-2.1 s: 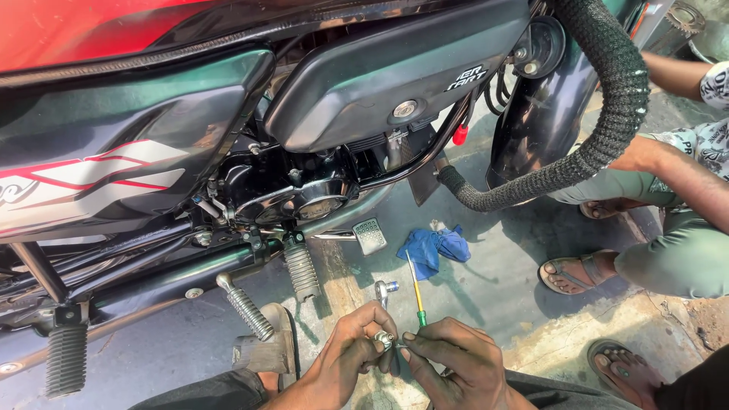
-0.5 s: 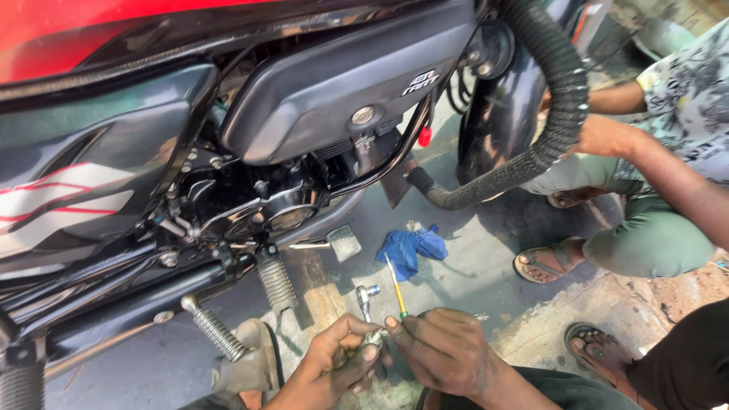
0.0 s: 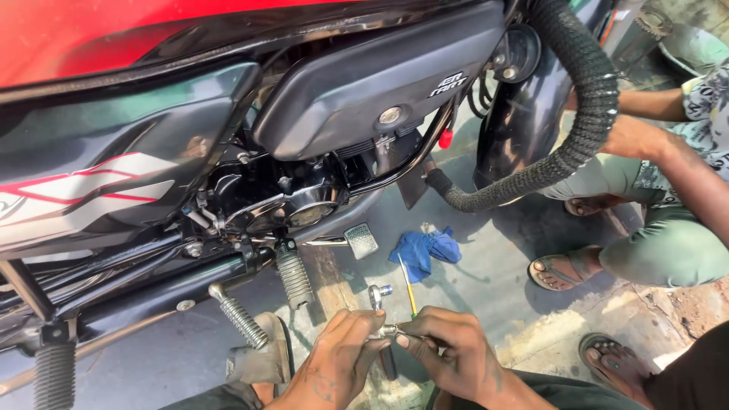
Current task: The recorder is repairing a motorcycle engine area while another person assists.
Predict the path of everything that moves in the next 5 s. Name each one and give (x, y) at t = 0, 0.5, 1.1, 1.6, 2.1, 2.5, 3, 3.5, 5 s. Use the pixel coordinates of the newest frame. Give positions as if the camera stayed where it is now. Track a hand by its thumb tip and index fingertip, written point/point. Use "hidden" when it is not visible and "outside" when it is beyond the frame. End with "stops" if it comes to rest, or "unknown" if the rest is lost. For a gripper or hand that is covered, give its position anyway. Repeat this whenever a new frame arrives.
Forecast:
spark plug: (384, 331) (378, 334) (387, 333) (376, 334) (375, 345) (385, 368) (385, 343) (376, 321) (378, 329)
blue cloth rag: (424, 251) (424, 251) (424, 251) (424, 251) (424, 251) (424, 251) (424, 251) (425, 252) (388, 326)
thin metal pick: (408, 334) (399, 328) hidden hidden hidden (406, 371) (426, 315) (379, 320) (379, 320)
left hand: (384, 347)/(381, 320) (385, 350)/(381, 323) (367, 365)/(384, 339) (378, 350)/(377, 325) (388, 362)/(389, 341) (380, 379)/(387, 360) (379, 358)/(389, 343) (377, 322)/(379, 314) (372, 339)/(377, 333)
right hand: (400, 343)/(401, 335) (404, 340)/(401, 327) (398, 345)/(405, 356) (399, 345)/(405, 338) (410, 352)/(408, 335) (413, 379)/(408, 364) (410, 325)/(413, 309) (424, 280)/(424, 278) (409, 320)/(391, 310)

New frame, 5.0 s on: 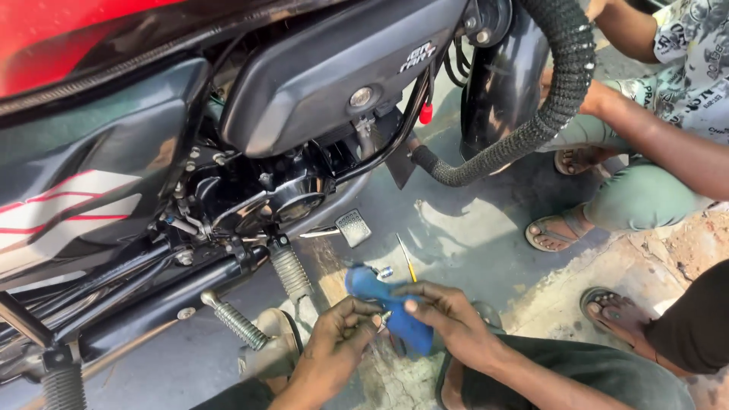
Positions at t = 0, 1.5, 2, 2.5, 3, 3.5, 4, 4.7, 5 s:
spark plug: (384, 317) hidden (370, 332) (375, 322) (380, 312) (385, 302) (376, 221) (386, 112) (386, 115)
blue cloth rag: (394, 312) (417, 361) (393, 330) (368, 265) stops
left hand: (378, 327)/(383, 320) (388, 366)/(394, 352) (386, 346)/(384, 322) (391, 364)/(400, 361) (404, 348)/(413, 336) (381, 311)/(389, 294) (369, 217)/(371, 203) (392, 115)/(382, 112) (389, 117)/(386, 116)
right hand: (414, 305)/(395, 296) (407, 328)/(401, 341) (412, 311)/(413, 315) (439, 330)/(440, 306) (418, 336)/(414, 311) (396, 336)/(390, 329) (387, 250)/(379, 233) (396, 136)/(399, 121) (397, 130)/(403, 118)

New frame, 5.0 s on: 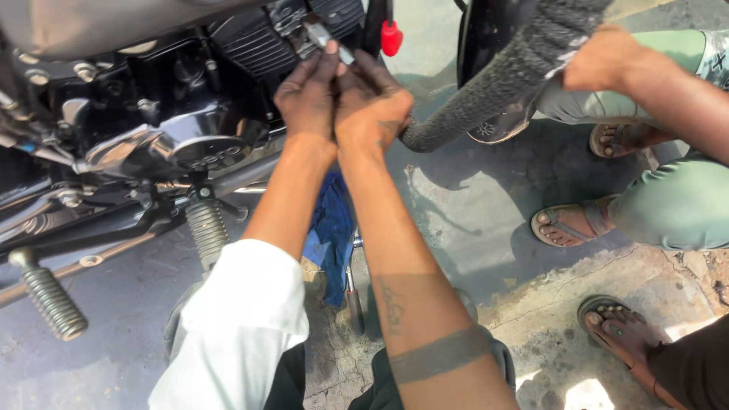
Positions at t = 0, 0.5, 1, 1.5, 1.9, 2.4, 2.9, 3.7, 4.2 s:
left hand: (331, 46)/(334, 47) (323, 45)/(330, 57) (321, 50)/(327, 48) (319, 56)/(322, 47) (325, 62)/(333, 62) (328, 53)/(331, 60) (333, 52)/(343, 74) (336, 59)/(343, 76) (331, 61)/(344, 84)
right hand: (343, 67)/(357, 52) (334, 62)/(348, 47) (334, 51)/(348, 40) (333, 47)/(345, 43) (337, 46)/(343, 52) (343, 49)/(341, 59) (336, 43)/(335, 73) (339, 63)/(343, 66) (337, 60)/(341, 73)

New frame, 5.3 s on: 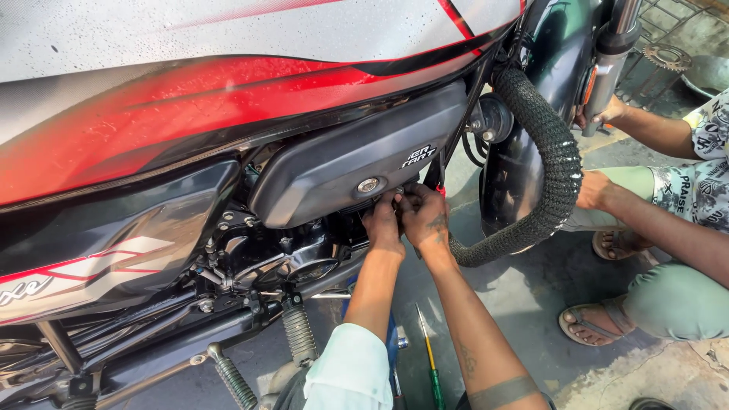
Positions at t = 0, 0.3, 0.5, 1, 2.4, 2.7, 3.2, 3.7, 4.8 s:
left hand: (393, 190)/(392, 195) (393, 191)/(394, 195) (391, 192)/(394, 198) (391, 194)/(392, 202) (401, 243)/(388, 237) (422, 376)/(411, 331) (410, 377)/(410, 330) (385, 242)/(363, 201) (387, 224)/(389, 188)
right hand: (399, 197)/(401, 192) (400, 195)/(402, 201) (400, 194)/(404, 204) (401, 194)/(405, 205) (397, 194)/(398, 177) (397, 186)/(399, 185) (391, 181)/(392, 189) (382, 190)/(399, 186) (392, 187)/(402, 184)

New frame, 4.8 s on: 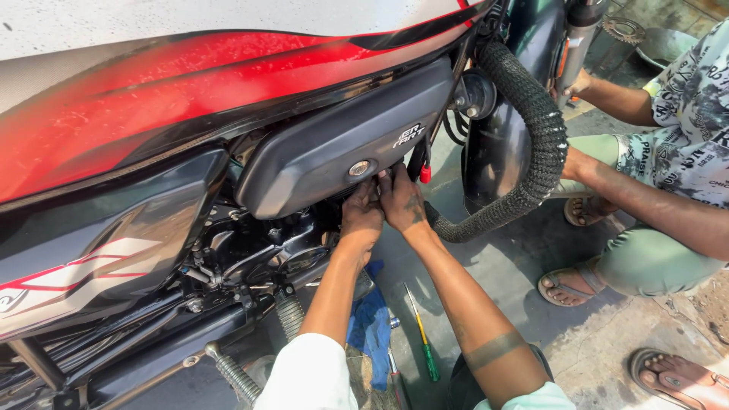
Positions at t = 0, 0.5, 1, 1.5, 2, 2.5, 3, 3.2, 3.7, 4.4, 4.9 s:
left hand: (379, 209)/(378, 172) (388, 215)/(384, 175) (382, 197)/(381, 181) (384, 179)/(391, 179) (387, 179)/(388, 184) (393, 178)/(393, 180) (397, 177)/(395, 180) (393, 178)/(391, 182) (392, 177)/(387, 184) (387, 178)/(383, 182) (381, 177)/(385, 178)
right hand: (381, 170)/(390, 167) (391, 170)/(396, 165) (386, 166)/(390, 175) (394, 182)/(395, 188) (398, 192)/(398, 177) (407, 192)/(410, 180) (407, 186)/(412, 183) (406, 190)/(408, 183) (402, 192)/(406, 181) (399, 187)/(405, 187) (394, 181)/(396, 182)

